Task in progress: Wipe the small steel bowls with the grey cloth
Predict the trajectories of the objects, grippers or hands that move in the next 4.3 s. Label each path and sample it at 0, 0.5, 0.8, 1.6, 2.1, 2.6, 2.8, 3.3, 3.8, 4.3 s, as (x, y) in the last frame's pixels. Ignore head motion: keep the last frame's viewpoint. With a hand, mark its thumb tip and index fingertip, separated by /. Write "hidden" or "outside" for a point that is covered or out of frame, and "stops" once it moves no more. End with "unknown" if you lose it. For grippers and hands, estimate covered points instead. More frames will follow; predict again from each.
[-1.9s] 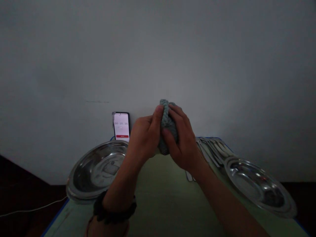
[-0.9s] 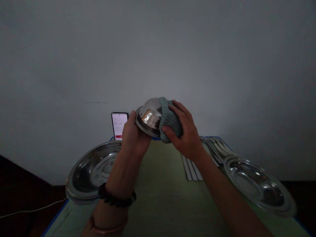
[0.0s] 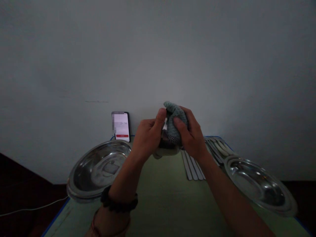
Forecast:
grey cloth: (174, 121) (182, 118) (181, 118) (181, 116) (164, 126) (174, 120) (174, 119) (189, 114) (182, 125) (163, 138)
small steel bowl: (166, 138) (162, 129) (159, 124) (163, 127) (158, 136) (163, 134) (163, 134) (164, 138) (166, 135) (157, 117)
left hand: (166, 108)/(163, 136) (141, 104)/(149, 114) (134, 107)/(144, 109) (155, 104)/(156, 125) (157, 107)/(159, 123) (161, 110)/(159, 127) (161, 110)/(159, 126) (168, 120)/(160, 136) (160, 112)/(156, 128) (135, 101)/(155, 108)
right hand: (175, 119)/(173, 110) (182, 113)/(177, 111) (181, 115)/(176, 110) (182, 115)/(178, 107) (165, 127)/(163, 111) (177, 115)/(170, 113) (178, 116)/(170, 113) (206, 107)/(192, 102) (184, 112)/(185, 128) (162, 137)/(162, 140)

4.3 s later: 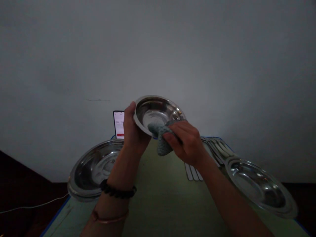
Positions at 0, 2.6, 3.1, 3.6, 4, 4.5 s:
grey cloth: (164, 137) (156, 137) (179, 122) (163, 131) (190, 123) (175, 119)
small steel bowl: (159, 117) (160, 121) (162, 123) (165, 124) (160, 125) (171, 144)
left hand: (137, 100)/(157, 107) (139, 106)/(147, 113) unknown
right hand: (163, 136)/(163, 139) (153, 147)/(139, 133) (167, 135)/(166, 118) (154, 154)/(148, 130) (195, 114)/(188, 120) (172, 125)/(176, 110)

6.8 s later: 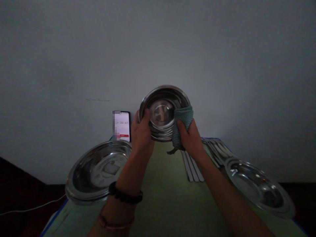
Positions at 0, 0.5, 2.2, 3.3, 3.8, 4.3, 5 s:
grey cloth: (182, 125) (187, 123) (201, 158) (201, 158) (201, 158) (201, 158) (153, 158)
small steel bowl: (164, 113) (166, 122) (200, 148) (224, 162) (255, 181) (262, 188) (262, 188)
small shallow steel bowl: (259, 187) (259, 187) (257, 182) (222, 158) (258, 177) (262, 184) (262, 184)
left hand: (149, 108)/(152, 107) (157, 120)/(158, 108) (198, 136)/(189, 129) (215, 142)/(216, 140) (239, 176)/(235, 177) (189, 153)/(185, 150) (131, 167)/(123, 174)
right hand: (179, 120)/(181, 119) (184, 120)/(184, 119) (262, 180)/(260, 170) (231, 150)/(226, 147) (274, 170)/(269, 168) (212, 155)/(206, 148) (167, 154)/(166, 153)

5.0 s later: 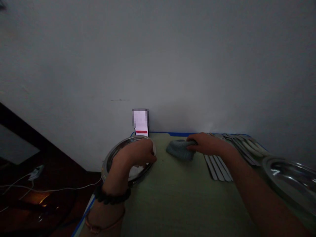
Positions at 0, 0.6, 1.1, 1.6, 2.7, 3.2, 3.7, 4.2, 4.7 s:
grey cloth: (180, 149) (230, 132) (278, 143) (292, 134) (228, 132) (201, 144) (221, 122) (211, 146) (229, 119)
wider steel bowl with grey label patch: (129, 161) (177, 133) (197, 149) (194, 153) (198, 164) (200, 167) (200, 166) (201, 169) (196, 151)
left hand: (155, 159)/(148, 165) (160, 122)/(161, 121) (183, 156)/(190, 158) (186, 155)/(170, 144) (183, 155)/(184, 148) (184, 154)/(183, 149) (183, 155)/(183, 149) (184, 159)/(184, 148) (190, 145)/(192, 119)
right hand: (189, 149)/(187, 147) (222, 115)/(216, 117) (227, 124)/(222, 127) (227, 136)/(221, 127) (208, 137)/(205, 135) (191, 160)/(187, 135) (219, 117)/(212, 115) (191, 148)/(187, 134) (197, 124)/(201, 120)

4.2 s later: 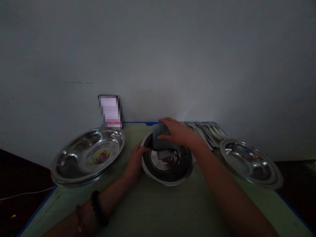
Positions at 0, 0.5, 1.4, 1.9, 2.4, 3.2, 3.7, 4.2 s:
grey cloth: (162, 136) (166, 108) (163, 111) (186, 96) (188, 99) (166, 112) (178, 99) (186, 95)
wider steel bowl with grey label patch: (167, 157) (156, 141) (154, 131) (151, 98) (160, 93) (153, 149) (139, 103) (156, 116)
left hand: (151, 149)/(153, 139) (143, 136)/(148, 107) (138, 118)/(136, 106) (131, 92)/(136, 85) (137, 93)/(142, 101) (146, 127)/(149, 135) (121, 91)/(124, 91) (128, 83)/(141, 91)
right hand: (159, 138)/(157, 124) (160, 113)/(166, 109) (172, 116)/(155, 106) (181, 91)/(176, 95) (180, 97)/(180, 91) (162, 117)/(163, 109) (174, 96)/(172, 97) (181, 97)/(181, 91)

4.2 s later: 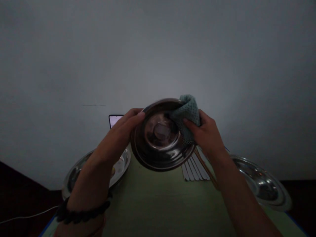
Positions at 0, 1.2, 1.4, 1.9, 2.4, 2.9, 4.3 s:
grey cloth: (187, 117) (179, 123) (180, 124) (176, 128) (187, 122) (185, 118) (185, 122)
wider steel bowl with grey label patch: (163, 134) (160, 139) (160, 139) (159, 119) (164, 133) (160, 122) (164, 137)
left hand: (145, 112)/(152, 115) (151, 122)/(151, 112) (153, 121)/(155, 113) (148, 119)/(140, 104) (153, 122)/(158, 107) (142, 112)/(145, 101) (153, 123)/(160, 111)
right hand: (183, 119)/(183, 113) (180, 124)/(178, 119) (177, 123)/(177, 121) (173, 128)/(175, 122) (185, 119)/(185, 119) (185, 118)/(186, 119) (181, 118)/(186, 123)

